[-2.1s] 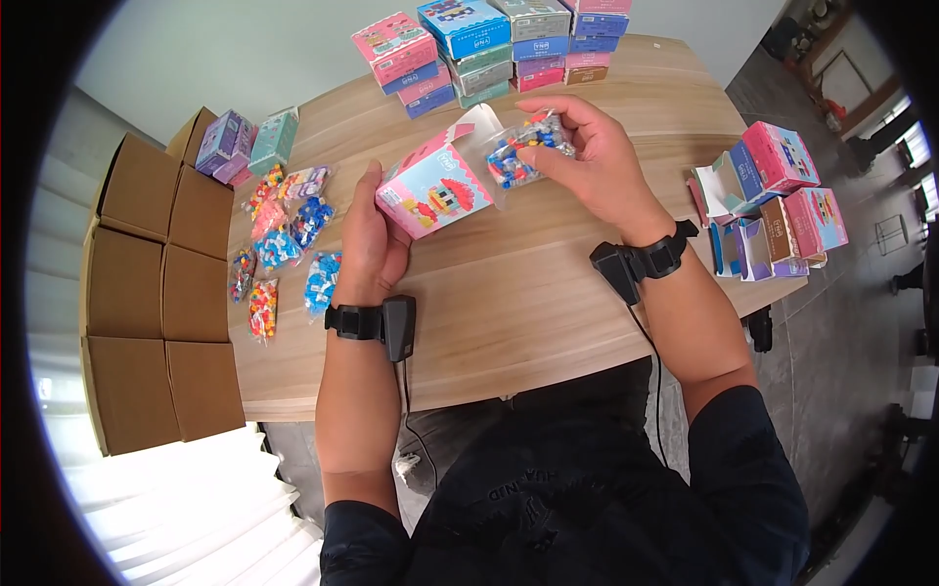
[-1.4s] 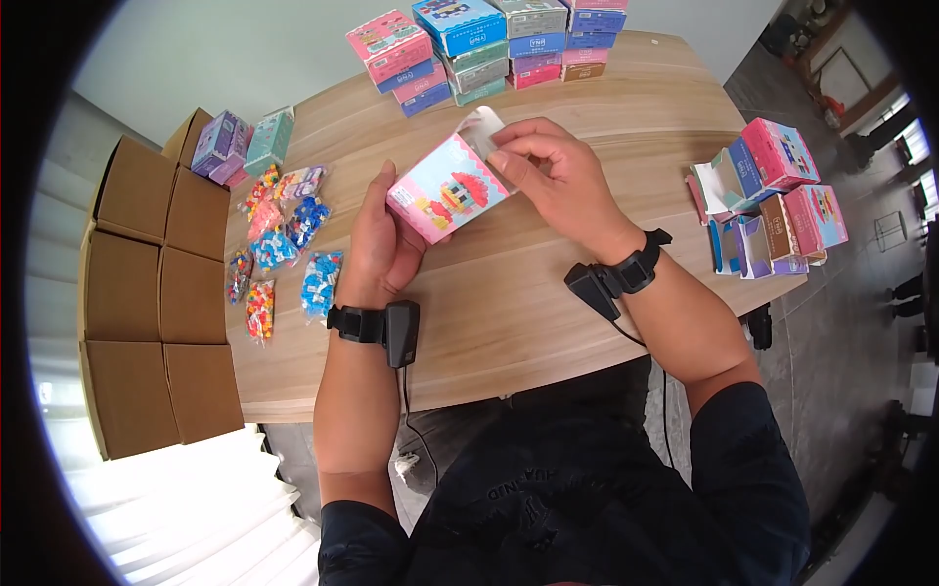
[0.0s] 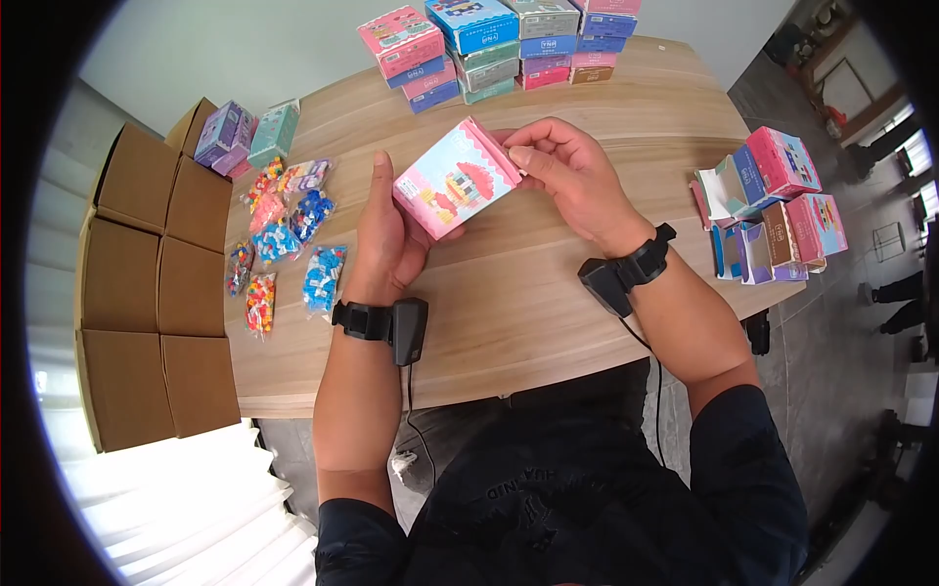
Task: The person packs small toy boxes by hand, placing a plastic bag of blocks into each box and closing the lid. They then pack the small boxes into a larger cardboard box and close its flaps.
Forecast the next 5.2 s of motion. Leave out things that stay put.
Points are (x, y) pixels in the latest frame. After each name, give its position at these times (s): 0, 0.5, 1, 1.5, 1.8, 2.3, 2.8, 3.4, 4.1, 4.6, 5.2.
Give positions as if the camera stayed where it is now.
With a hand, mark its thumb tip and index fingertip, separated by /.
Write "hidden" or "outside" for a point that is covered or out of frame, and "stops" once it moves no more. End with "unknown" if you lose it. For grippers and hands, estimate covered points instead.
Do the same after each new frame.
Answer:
pink toy box with duck picture: (456, 179) (453, 181) outside stops
pink toy box with red character picture: (819, 226) (819, 226) (819, 226) (819, 226) (819, 226) (841, 187) (473, 187) (484, 229) (433, 174) (468, 209) (460, 205)
bag of light blue and white blocks: (323, 278) (323, 278) (323, 278) (323, 278) (323, 278) (323, 278) (329, 263) (474, 167) (543, 123) (521, 128) (494, 147)
left hand: (380, 153)/(442, 160) (377, 153)/(450, 161) (370, 153)/(447, 169) (374, 156)/(437, 166) (379, 154)/(430, 163) (395, 156)/(427, 162) (346, 278)/(319, 235) (466, 198)/(456, 152) (392, 156)/(439, 149) (416, 178)/(456, 174) (414, 177)/(455, 176)
right hand: (516, 155)/(507, 144) (498, 175)/(502, 163) (565, 3)/(556, 3) (589, 46)/(585, 21) (820, 215)/(861, 179) (835, 228)/(878, 156) (466, 217)/(480, 144) (493, 175)/(477, 117) (564, 107)/(550, 94) (541, 120)/(529, 98) (514, 167)/(497, 148)

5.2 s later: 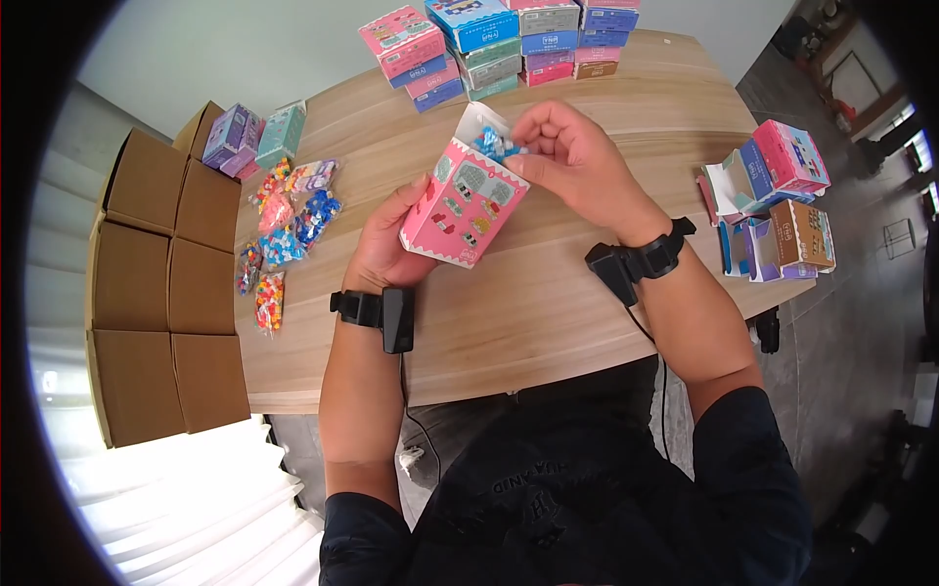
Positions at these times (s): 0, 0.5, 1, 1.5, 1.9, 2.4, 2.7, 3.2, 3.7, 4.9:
pink toy box with red character picture: (464, 204) (465, 203) (461, 200) (478, 154) (467, 0) stops
pink Hello Kitty toy box: (791, 155) (791, 155) (791, 155) (791, 155) (791, 155) (791, 155) (791, 155) (771, 123) (479, 184) (472, 208)
bag of purple, white and yellow blocks: (314, 176) (314, 176) (314, 176) (314, 176) (314, 176) (314, 176) (314, 176) (314, 176) (315, 171) (392, 147)
bag of dark blue, white and red blocks: (317, 215) (317, 215) (317, 215) (317, 215) (317, 215) (317, 215) (317, 215) (317, 215) (300, 227) (330, 216)
left hand: (416, 176)/(458, 174) (413, 172)/(463, 170) (407, 168)/(458, 165) (380, 151)/(464, 153) (369, 152)/(434, 150) (368, 153)/(429, 151) (372, 151)/(428, 151) (377, 153)/(420, 151) (358, 184)/(332, 175) (392, 184)/(378, 174)
right hand: (515, 165)/(499, 146) (514, 151)/(500, 137) (510, 158)/(501, 147) (537, 129)/(545, 129) (500, 8)/(500, 13) (502, 10)/(501, 5) (750, 79)/(784, 39) (760, 132)/(786, 72) (478, 191)/(481, 133) (501, 155)/(509, 153)

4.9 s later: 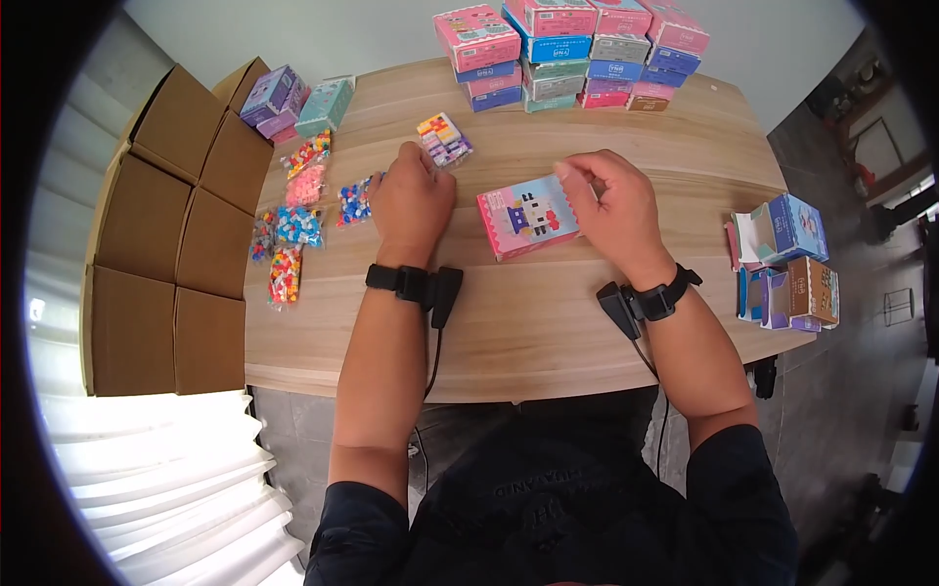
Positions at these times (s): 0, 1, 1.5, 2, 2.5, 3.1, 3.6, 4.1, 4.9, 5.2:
pink Hello Kitty toy box: (527, 215) (541, 217) (534, 194) (507, 158) (511, 164) (520, 174) (527, 175) stops
bag of purple, white and yellow blocks: (443, 141) (498, 144) (607, 142) (612, 158) (598, 156) (604, 151) hidden hidden hidden hidden
left hand: (440, 177)/(427, 165) (502, 185)/(489, 125) (524, 238)/(519, 161) (500, 205)/(478, 127) (498, 201)/(481, 130) (504, 215)/(492, 140) (514, 219)/(499, 143) stops
right hand: (563, 171)/(569, 170) (579, 162)/(576, 131) (626, 129)/(629, 119) (626, 137)/(628, 128) (613, 141)/(615, 129) (618, 139)/(617, 126) (579, 169)/(571, 144) (585, 181)/(569, 131) (575, 160)/(574, 158) (571, 164)/(572, 165)

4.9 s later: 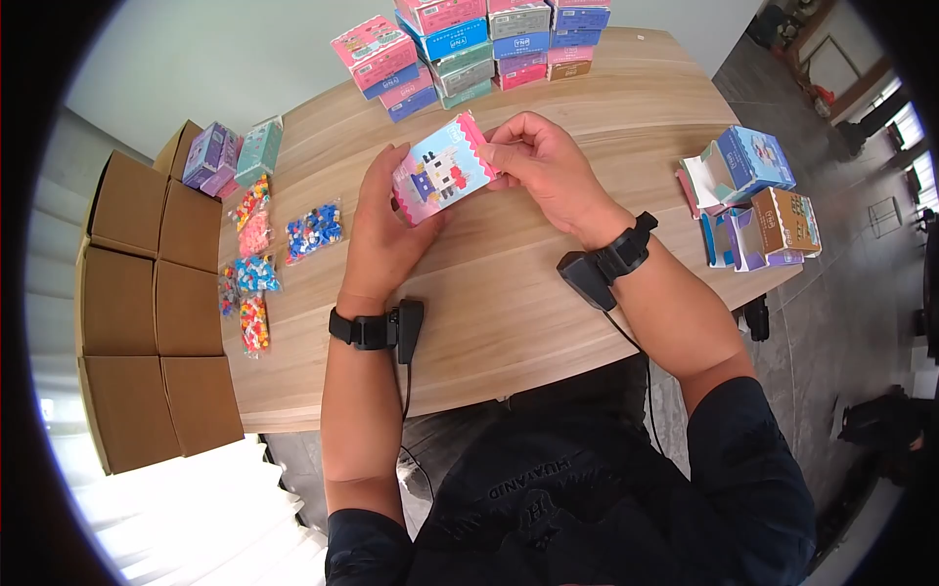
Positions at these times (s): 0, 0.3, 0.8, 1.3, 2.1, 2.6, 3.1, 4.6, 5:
pink Hello Kitty toy box: (443, 168) (448, 173) (642, 51) (622, 60) (612, 44) stops
blue toy box with character picture: (756, 157) (756, 157) (756, 157) (756, 157) (748, 158) (443, 198) (425, 174) (465, 185) (453, 171)
bag of dark blue, white and red blocks: (312, 230) (312, 230) (312, 230) (312, 230) (312, 230) (312, 230) (312, 230) (553, 170) (552, 219)
left hand: (444, 217)/(406, 151) (449, 221)/(410, 148) (435, 189)/(386, 135) (433, 186)/(376, 130) (427, 189)/(389, 142) (404, 172)/(418, 155) (392, 171)/(382, 153) (458, 224)/(429, 153) (447, 215)/(410, 140)
right hand: (486, 148)/(487, 146) (482, 152)/(486, 153) (663, 68)/(655, 64) (630, 67)/(624, 73) (742, 169)/(770, 125) (475, 234)/(421, 157) (468, 185)/(466, 135) (542, 132)/(536, 126) (507, 167)/(507, 179)

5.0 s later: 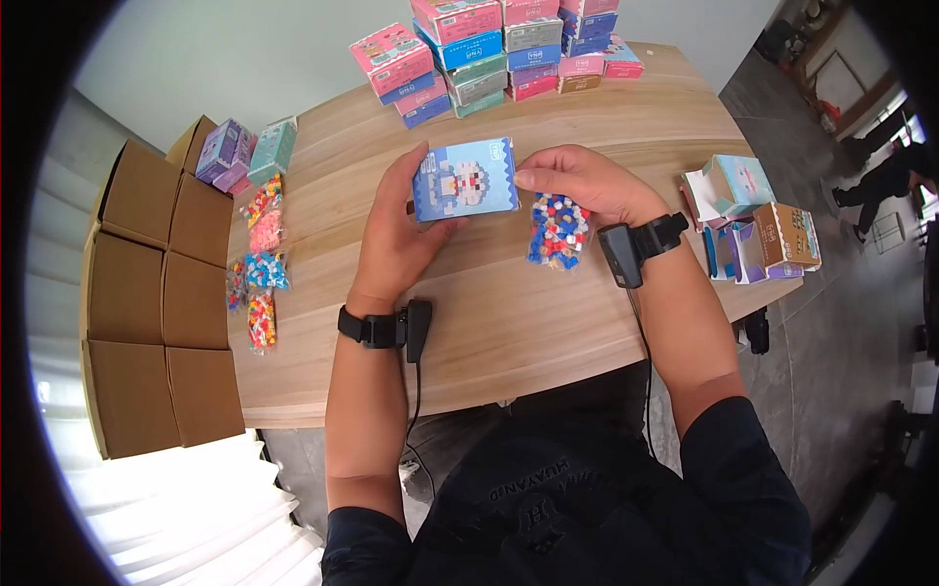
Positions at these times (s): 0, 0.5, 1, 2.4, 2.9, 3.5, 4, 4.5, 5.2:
blue toy box with character picture: (465, 179) (456, 175) (440, 167) (450, 178) (452, 176) (447, 170) (439, 163) (441, 165) (448, 166)
bag of dark blue, white and red blocks: (559, 229) (567, 223) (563, 141) (544, 156) (516, 159) (496, 160) hidden hidden hidden
left hand: (458, 221)/(425, 147) (459, 219)/(422, 151) (449, 209)/(400, 151) (452, 217)/(409, 147) (457, 219)/(415, 150) (460, 209)/(405, 148) stops
right hand: (518, 177)/(517, 188) (531, 166)/(522, 175) (572, 103)/(554, 104) (546, 133)/(540, 110) (524, 146)/(519, 117) (526, 150)/(516, 122) (508, 176)/(490, 152) (509, 178)/(496, 150) (492, 169)/(484, 111)

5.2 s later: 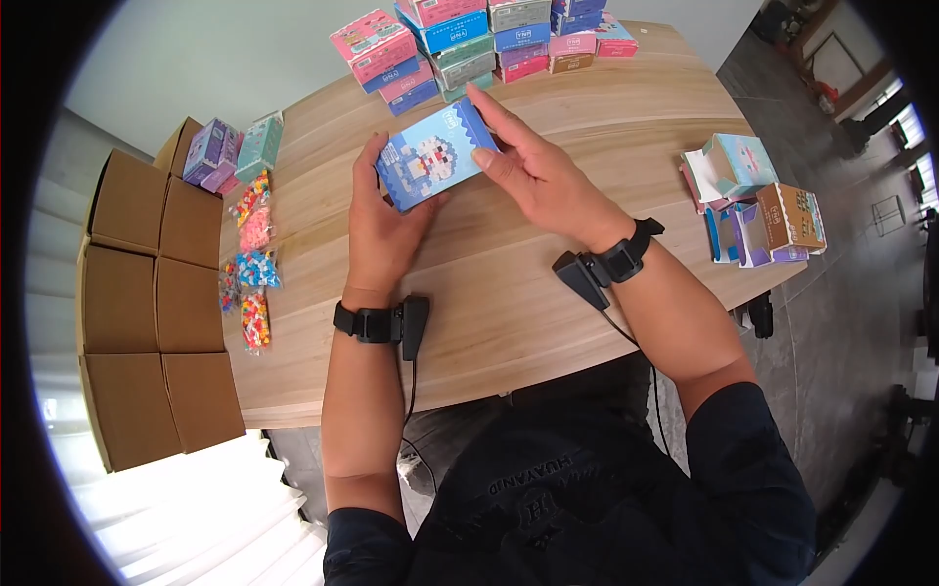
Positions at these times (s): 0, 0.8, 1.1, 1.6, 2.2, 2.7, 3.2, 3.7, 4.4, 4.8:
blue toy box with character picture: (436, 152) (444, 159) (444, 159) (456, 144) (450, 153) (502, 43) (628, 6) (622, 18) stops
brown toy box: (791, 217) (791, 217) (791, 217) (791, 217) (791, 217) (791, 217) (791, 217) (791, 217) (795, 221) (813, 172)
left hand: (443, 193)/(384, 137) (447, 200)/(395, 137) (451, 200)/(397, 136) (444, 180)/(385, 131) (405, 165)/(413, 154) (386, 160)/(421, 158) (400, 161)/(425, 157) (413, 162)/(431, 159) (421, 168)/(433, 165) (420, 168)/(436, 164)
right hand: (480, 153)/(471, 93) (493, 140)/(498, 139) (491, 140)/(491, 136) (495, 143)/(510, 129) (492, 153)/(509, 150) (582, 79)/(595, 84) (642, 19)/(636, 32) (637, 43)/(631, 44) (788, 239)/(820, 193) (796, 204)/(840, 135)

